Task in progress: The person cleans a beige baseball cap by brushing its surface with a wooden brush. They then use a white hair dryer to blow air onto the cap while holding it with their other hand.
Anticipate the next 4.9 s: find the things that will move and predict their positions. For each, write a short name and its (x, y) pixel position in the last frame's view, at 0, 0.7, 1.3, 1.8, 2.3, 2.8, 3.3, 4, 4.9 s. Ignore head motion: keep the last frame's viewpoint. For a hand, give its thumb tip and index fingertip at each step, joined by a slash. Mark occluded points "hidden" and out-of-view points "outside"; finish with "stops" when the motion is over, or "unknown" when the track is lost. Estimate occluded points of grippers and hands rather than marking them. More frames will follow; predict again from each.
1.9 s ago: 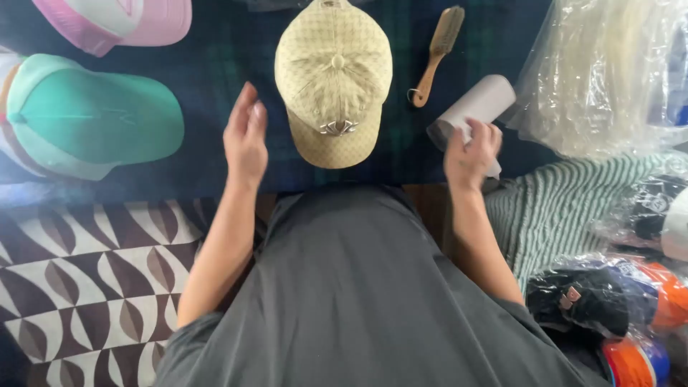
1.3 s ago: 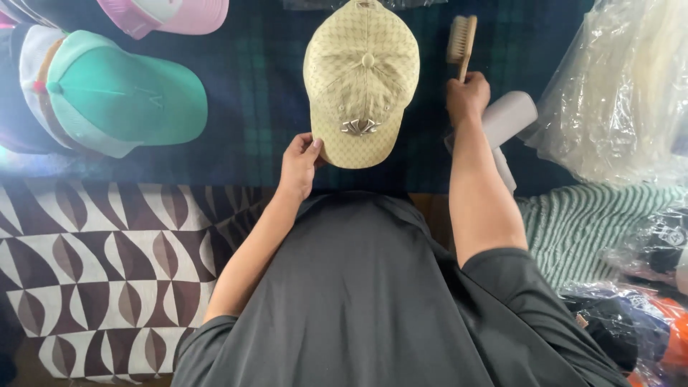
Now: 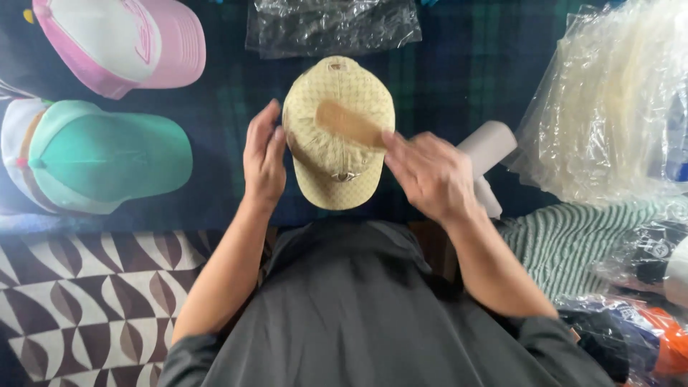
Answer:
wooden brush: (360, 129) (378, 78) (388, 56) (417, 109) (422, 126) (414, 134) (430, 70) (354, 111) (330, 91)
beige baseball cap: (339, 131) (345, 122) (345, 110) (342, 120) (341, 127) (343, 128) (341, 125) (337, 116) (335, 122)
left hand: (278, 129)/(275, 106) (297, 64)/(314, 59) (297, 62)/(319, 58) (295, 64)/(313, 57) (286, 81)/(300, 66) (287, 78)/(302, 66) (283, 74)/(300, 65) (346, 138)/(349, 86) (320, 124)/(317, 81)
right hand: (388, 155)/(385, 136) (411, 110)/(403, 90) (419, 86)/(408, 77) (431, 138)/(428, 123) (426, 160)/(435, 140) (420, 161)/(422, 144) (443, 92)/(441, 82) (396, 109)/(395, 99) (388, 80)/(383, 64)

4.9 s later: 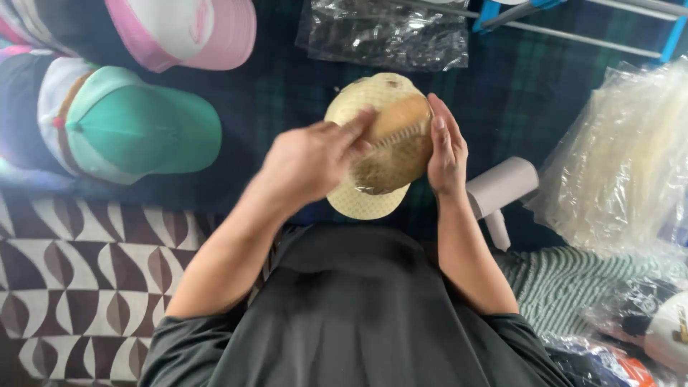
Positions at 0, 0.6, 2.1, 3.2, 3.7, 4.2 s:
wooden brush: (389, 124) (322, 103) (361, 135) (305, 126) (394, 145) (330, 113)
left hand: (366, 149)/(371, 107) (307, 120)/(307, 98) (329, 166)/(346, 135) (297, 135)/(293, 124) (365, 162)/(375, 131) (317, 145)/(307, 112)
right hand: (439, 118)/(432, 98) (422, 95)/(413, 85) (425, 97)/(415, 85) (441, 110)/(423, 104) (438, 130)/(438, 112) (435, 130)/(437, 106)

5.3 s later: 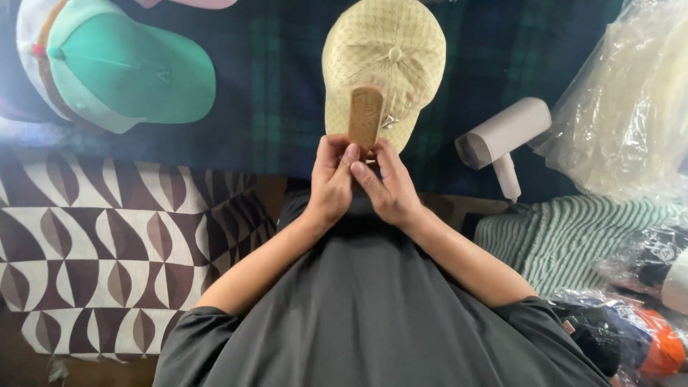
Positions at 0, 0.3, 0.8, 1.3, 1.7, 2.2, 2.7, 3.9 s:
wooden brush: (364, 127) (404, 112) (352, 146) (333, 170) (435, 142) (410, 148) (367, 139) (485, 58)
beige baseball cap: (383, 70) (383, 70) (379, 85) (378, 83) (376, 83) (375, 81) (373, 80) (379, 73)
left hand: (351, 146)/(354, 142) (320, 130)/(301, 117) (325, 125)/(329, 116) (290, 113)/(330, 122) (322, 124)/(325, 122) (321, 123)/(325, 121) (319, 123)/(324, 120) (306, 107)/(301, 94)
right hand: (358, 164)/(358, 141) (404, 142)/(413, 140) (371, 156)/(374, 154) (340, 180)/(349, 166) (442, 160)/(447, 162) (414, 165)/(422, 167) (384, 145)/(395, 146) (478, 90)/(489, 75)

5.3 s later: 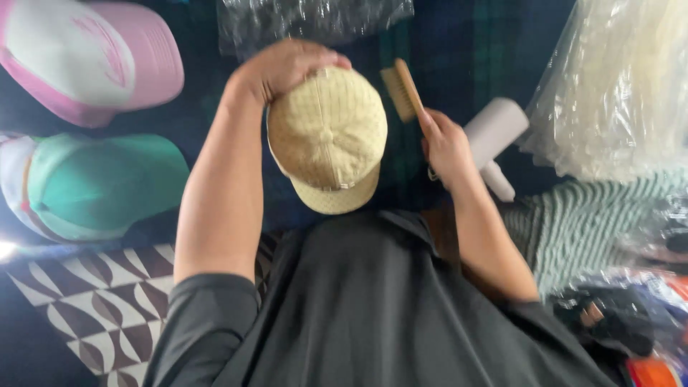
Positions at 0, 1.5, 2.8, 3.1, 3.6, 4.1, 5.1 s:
wooden brush: (407, 97) (386, 77) (417, 138) (413, 155) (395, 91) (424, 108) (326, 91)
beige baseball cap: (328, 138) (329, 136) (332, 138) (333, 137) (331, 137) (317, 160) (325, 140)
left hand: (334, 51)/(348, 69) (292, 70)/(306, 64) (265, 106)/(279, 87) (266, 105)/(280, 86) (265, 104)/(280, 86) (258, 153)/(267, 138) (305, 111)/(311, 76)
right hand: (424, 112)/(414, 115) (403, 79)/(407, 83) (424, 165)/(419, 162) (417, 181)/(418, 178) (415, 105)/(421, 127) (422, 157)/(423, 143) (378, 129)/(384, 110)

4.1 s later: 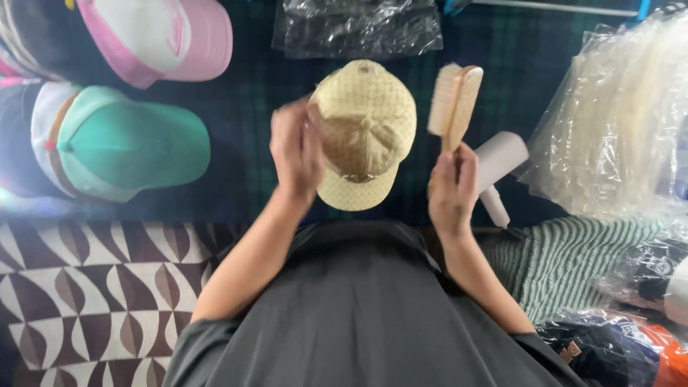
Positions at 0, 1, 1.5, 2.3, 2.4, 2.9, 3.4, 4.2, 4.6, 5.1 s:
wooden brush: (455, 113) (374, 81) (335, 84) (302, 133) (296, 151) (303, 138) (291, 123) (295, 93) (299, 86) (303, 87)
left hand: (312, 116)/(322, 105) (355, 93)/(362, 68) (321, 111)/(314, 76) (303, 160)/(285, 135) (299, 171)/(286, 154) (311, 166)/(293, 139) (289, 143)/(280, 122) (281, 102)/(288, 88) (280, 95)/(288, 82) (288, 92)/(295, 85)
right hand: (446, 156)/(448, 145) (409, 127)/(416, 112) (414, 118)/(421, 102) (414, 121)/(426, 99) (411, 122)/(422, 100) (414, 121)/(426, 99) (413, 118)/(425, 95) (410, 118)/(422, 93) (409, 119)/(419, 95) (405, 120)/(416, 96)

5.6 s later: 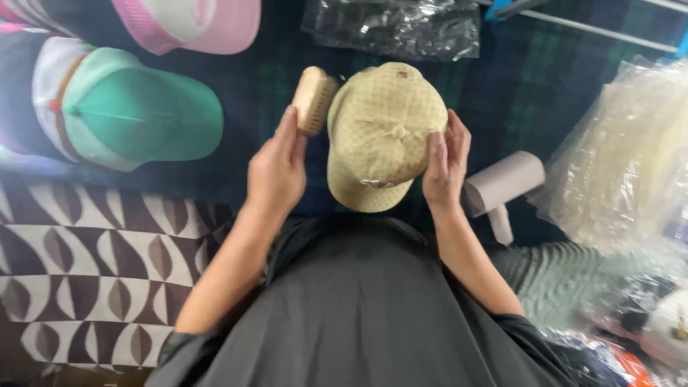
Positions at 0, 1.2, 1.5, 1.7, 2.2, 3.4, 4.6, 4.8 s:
wooden brush: (311, 106) (291, 182) (320, 202) (331, 216) (337, 197) (359, 223) (371, 209) (430, 191)
left hand: (304, 139)/(295, 108) (306, 204)/(300, 194) (341, 227)/(332, 197) (282, 197)/(298, 187) (281, 177)/(324, 178) (331, 173)/(339, 173) stops
right hand: (437, 138)/(452, 114) (358, 233)/(362, 223) (346, 228)/(344, 220) (352, 238)/(348, 213) (357, 216)/(351, 198) (381, 233)/(377, 219) (396, 218)/(397, 212) (439, 203)/(447, 193)

